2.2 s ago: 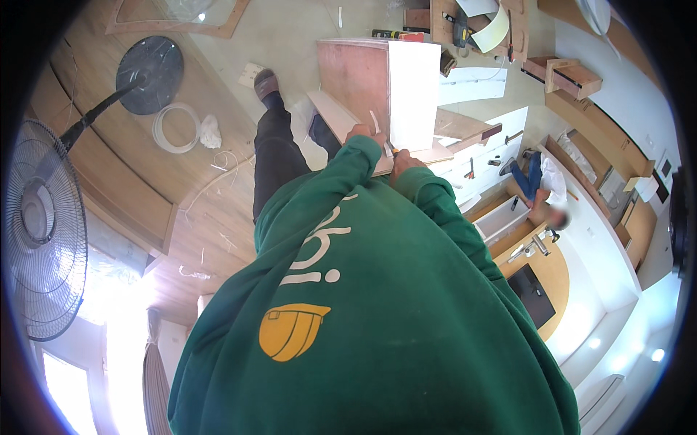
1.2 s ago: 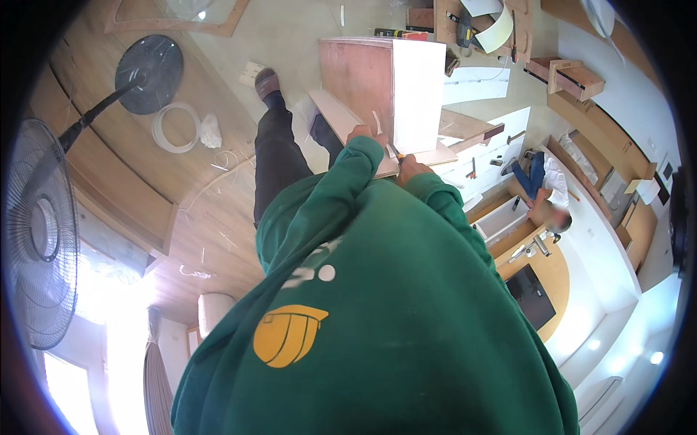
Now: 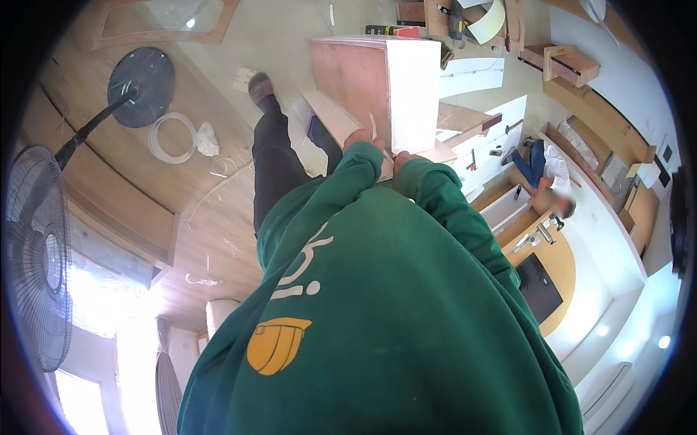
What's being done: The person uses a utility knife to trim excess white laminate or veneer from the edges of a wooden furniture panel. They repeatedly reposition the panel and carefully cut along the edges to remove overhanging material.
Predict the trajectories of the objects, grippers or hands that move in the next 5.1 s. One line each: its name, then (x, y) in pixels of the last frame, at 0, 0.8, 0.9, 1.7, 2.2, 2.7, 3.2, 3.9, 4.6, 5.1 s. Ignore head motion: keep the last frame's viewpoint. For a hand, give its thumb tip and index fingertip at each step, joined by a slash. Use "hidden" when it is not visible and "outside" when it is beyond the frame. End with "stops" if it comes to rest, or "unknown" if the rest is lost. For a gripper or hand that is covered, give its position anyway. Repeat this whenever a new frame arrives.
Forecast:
wooden drawer with white laminate: (381, 98) (391, 95) (391, 95) (391, 95) (391, 95) (391, 95) (391, 95) (363, 68) (384, 99) (362, 129)
yellow and black utility knife: (393, 156) (412, 152) (419, 147) (373, 189) (429, 224) (444, 232) (412, 232) (387, 192) (401, 133) (409, 110)
white laminate offcut strip: (374, 126) (300, 109) (293, 112) (348, 186) (397, 221) (402, 214) (395, 221) hidden hidden hidden
left hand: (380, 142)/(368, 142) (308, 114)/(307, 121) (295, 113)/(297, 121) (347, 203)/(341, 192) (404, 214)/(404, 213) (411, 210)/(397, 199) (396, 225)/(378, 221) (367, 22)/(354, 33) (321, 26)/(305, 30) (284, 155)/(268, 157)
right hand: (397, 175)/(404, 164) (408, 164)/(418, 164) (411, 157)/(421, 158) (362, 209)/(369, 197) (419, 228)/(426, 224) (434, 236)/(443, 228) (399, 236)/(402, 231) (382, 187)/(389, 185) (390, 147)/(397, 141) (415, 123)/(415, 114)

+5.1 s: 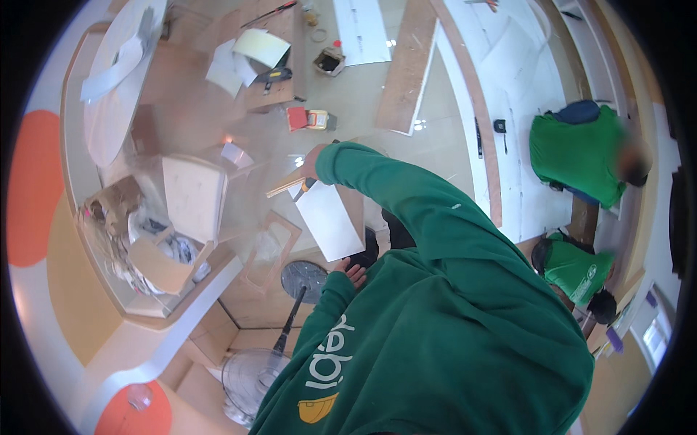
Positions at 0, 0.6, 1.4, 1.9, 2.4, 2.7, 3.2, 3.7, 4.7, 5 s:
wooden drawer with white laminate: (327, 215) (334, 204) (330, 199) (320, 201) (320, 201) (330, 200) (328, 202) (331, 198) stops
yellow and black utility knife: (305, 187) (400, 164) (364, 229) (370, 229) (329, 182) (346, 217) (361, 244) (349, 229) (350, 244) (351, 249)
left hand: (345, 259)/(350, 263) (339, 244)/(323, 239) (338, 240)/(324, 228) (281, 217)/(283, 207) (294, 215)/(295, 208) (314, 208)/(317, 196) (334, 218)/(339, 211) (329, 209)/(333, 201) (339, 208)/(336, 204) (339, 208)/(336, 204)
right hand: (321, 177)/(316, 173) (388, 175)/(394, 166) (359, 236)/(364, 223) (364, 233)/(374, 223) (321, 191)/(334, 176) (340, 228)/(353, 213) (353, 249)/(364, 239) (342, 237)/(352, 226) (349, 258)/(354, 253) (350, 263)/(355, 258)

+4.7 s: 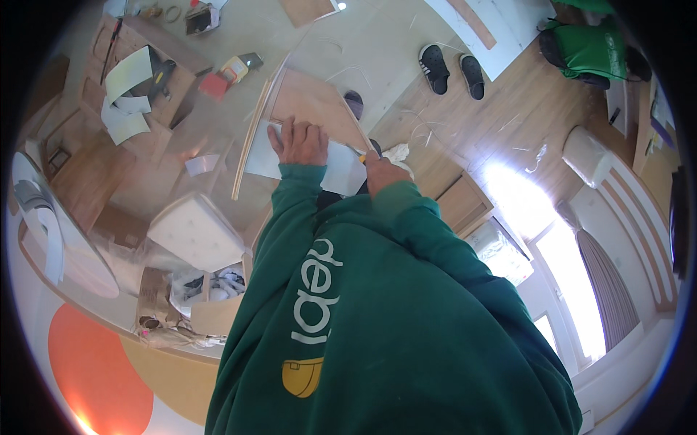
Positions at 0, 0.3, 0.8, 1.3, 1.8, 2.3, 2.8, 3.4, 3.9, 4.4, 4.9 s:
yellow and black utility knife: (364, 159) (369, 162) (370, 162) (371, 159) (375, 161) (379, 163) (381, 164) (383, 165) (377, 159) (383, 164) (386, 166)
right hand: (375, 175)/(376, 165) (380, 179)/(381, 169) (382, 178)/(384, 170) (383, 174)/(382, 164) (388, 173)/(389, 167) (392, 177)/(393, 168) (391, 176)/(394, 169) (393, 178)/(396, 172) (386, 168)/(389, 161) (392, 175)/(396, 168) (396, 176)/(397, 171)

